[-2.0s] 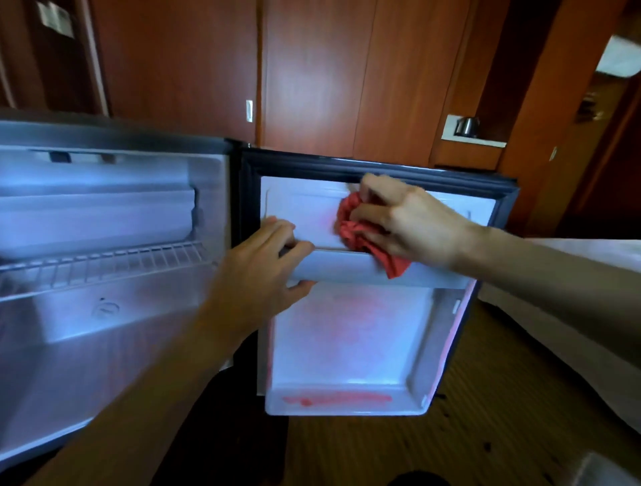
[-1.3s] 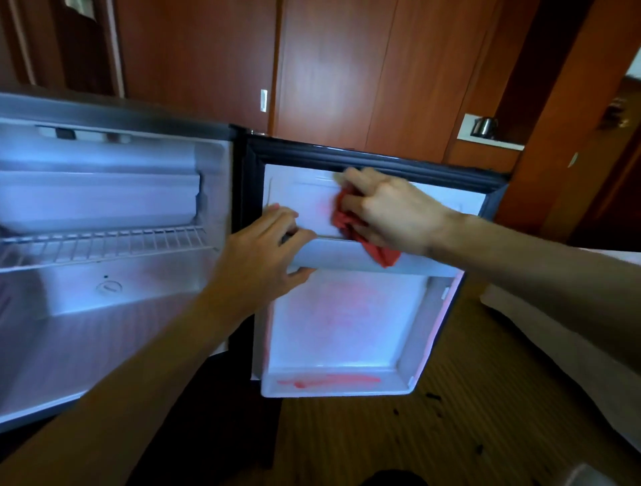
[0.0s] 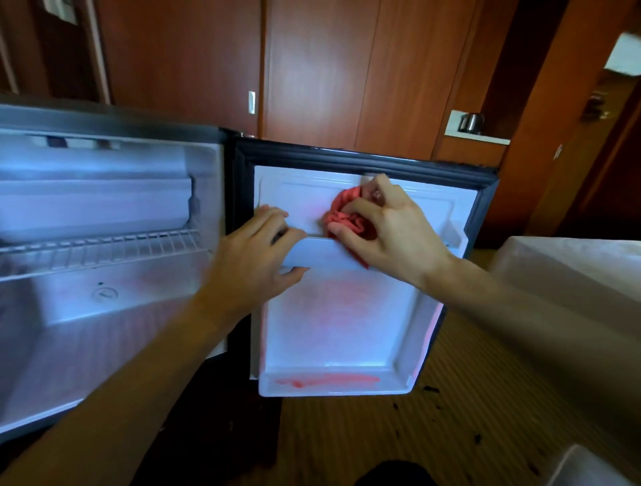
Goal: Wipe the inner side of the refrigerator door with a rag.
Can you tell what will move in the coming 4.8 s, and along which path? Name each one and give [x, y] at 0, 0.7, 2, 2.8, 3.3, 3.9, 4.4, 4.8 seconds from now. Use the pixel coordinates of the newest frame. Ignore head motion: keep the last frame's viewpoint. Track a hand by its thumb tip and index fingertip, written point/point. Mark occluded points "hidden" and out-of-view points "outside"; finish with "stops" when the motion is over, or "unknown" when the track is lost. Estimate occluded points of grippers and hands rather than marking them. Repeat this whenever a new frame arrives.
red rag: [347, 214] [361, 222] [400, 224] [318, 215] [366, 219] [347, 215] [331, 250] [308, 311]
left hand: [298, 257]/[293, 239] [298, 269]/[292, 243] [300, 269]/[292, 241] [298, 265]/[295, 238] [298, 266]/[293, 239] [303, 265]/[298, 236] [292, 268]/[286, 233] [286, 265]/[282, 238]
right hand: [335, 226]/[346, 219] [357, 240]/[355, 213] [401, 220]/[403, 217] [316, 213]/[319, 210] [362, 218]/[363, 218] [351, 217]/[348, 215] [327, 247]/[328, 239] [315, 288]/[315, 284]

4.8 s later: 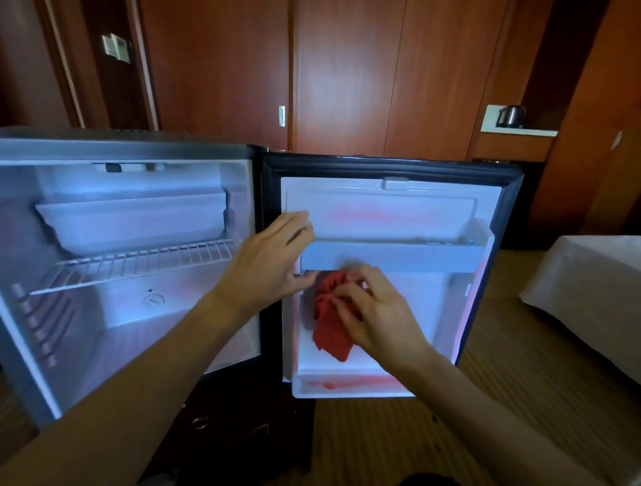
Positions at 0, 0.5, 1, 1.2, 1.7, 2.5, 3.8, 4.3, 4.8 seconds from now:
red rag: [333, 315] [326, 290] [392, 274] [344, 291] [378, 339] [351, 305] [332, 325] [326, 358] [320, 360]
left hand: [312, 270]/[307, 245] [311, 272]/[308, 244] [314, 272]/[306, 245] [312, 277]/[306, 247] [335, 277]/[339, 241] [333, 264]/[340, 237] [302, 439]/[316, 394] [326, 385]/[334, 373] [332, 264]/[322, 235]
right hand: [339, 292]/[339, 288] [322, 246]/[328, 240] [384, 254]/[387, 252] [350, 262]/[354, 260] [373, 312]/[375, 314] [355, 302]/[338, 289] [342, 328]/[328, 315] [318, 389]/[311, 369] [317, 382]/[307, 373]

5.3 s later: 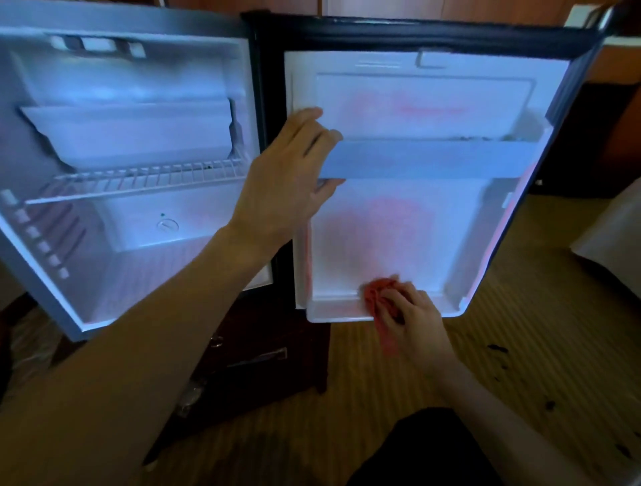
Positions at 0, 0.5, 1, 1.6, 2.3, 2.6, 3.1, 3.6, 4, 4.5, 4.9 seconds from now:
red rag: [383, 306] [376, 307] [357, 300] [338, 319] [369, 311] [408, 309] [401, 308] [339, 306] [417, 311] [421, 312] [338, 314]
right hand: [377, 308]/[378, 299] [378, 306]/[379, 301] [356, 304]/[358, 302] [340, 310]/[336, 303] [366, 305]/[362, 300] [383, 305]/[386, 293] [394, 303]/[393, 296] [324, 302]/[320, 296] [393, 303]/[393, 300] [407, 304]/[407, 302] [325, 306]/[321, 299]

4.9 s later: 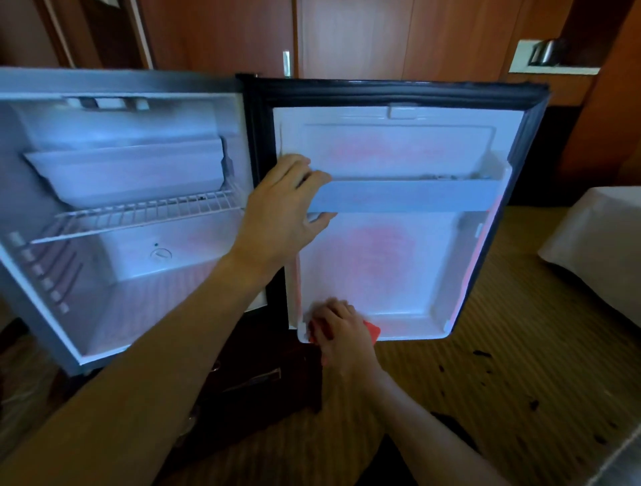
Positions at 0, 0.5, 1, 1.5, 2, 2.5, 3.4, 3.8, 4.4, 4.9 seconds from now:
red rag: [333, 331] [384, 331] [372, 333] [332, 332] [368, 331] [408, 333] [388, 324] [350, 327] [345, 277] [338, 279]
right hand: [320, 324]/[316, 318] [364, 322]/[362, 308] [366, 326]/[362, 317] [318, 324]/[314, 316] [341, 327]/[342, 310] [390, 328]/[390, 322] [367, 317]/[366, 302] [345, 327]/[345, 312] [340, 275]/[339, 253] [331, 293]/[325, 286]

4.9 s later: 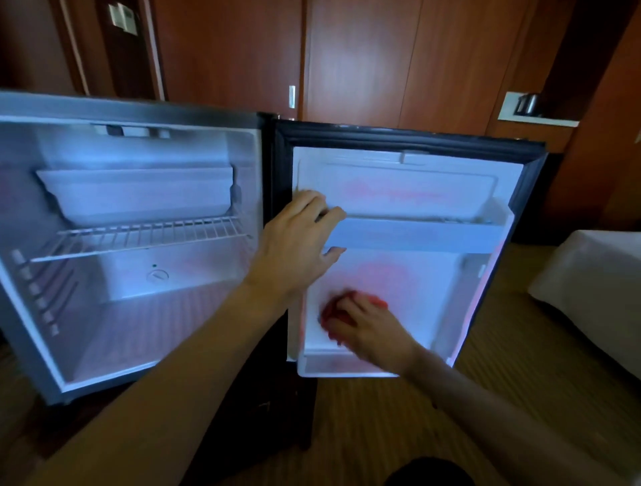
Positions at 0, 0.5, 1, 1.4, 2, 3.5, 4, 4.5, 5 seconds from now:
red rag: [343, 313] [334, 294] [368, 285] [378, 302] [394, 297] [384, 296] [372, 312] [393, 317] [376, 344]
right hand: [335, 327]/[329, 320] [330, 301]/[327, 294] [362, 294]/[359, 278] [373, 308]/[371, 300] [385, 301]/[385, 286] [377, 308]/[378, 301] [371, 325]/[370, 316] [389, 319]/[388, 314] [367, 346]/[369, 347]

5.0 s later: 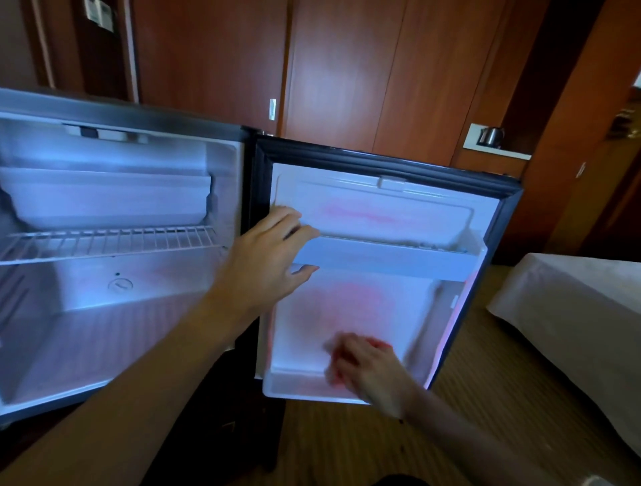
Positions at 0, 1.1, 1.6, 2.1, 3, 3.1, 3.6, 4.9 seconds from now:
red rag: [349, 359] [342, 325] [342, 318] [348, 301] [323, 313] [309, 339] [308, 347] [365, 348]
left hand: [307, 267]/[306, 238] [303, 266]/[303, 233] [326, 268]/[337, 237] stops
right hand: [340, 361]/[341, 362] [327, 346]/[335, 338] [330, 337]/[336, 332] [337, 307]/[344, 303] [308, 312]/[314, 307] [300, 338]/[299, 333] [294, 348]/[299, 348] [360, 344]/[361, 331]

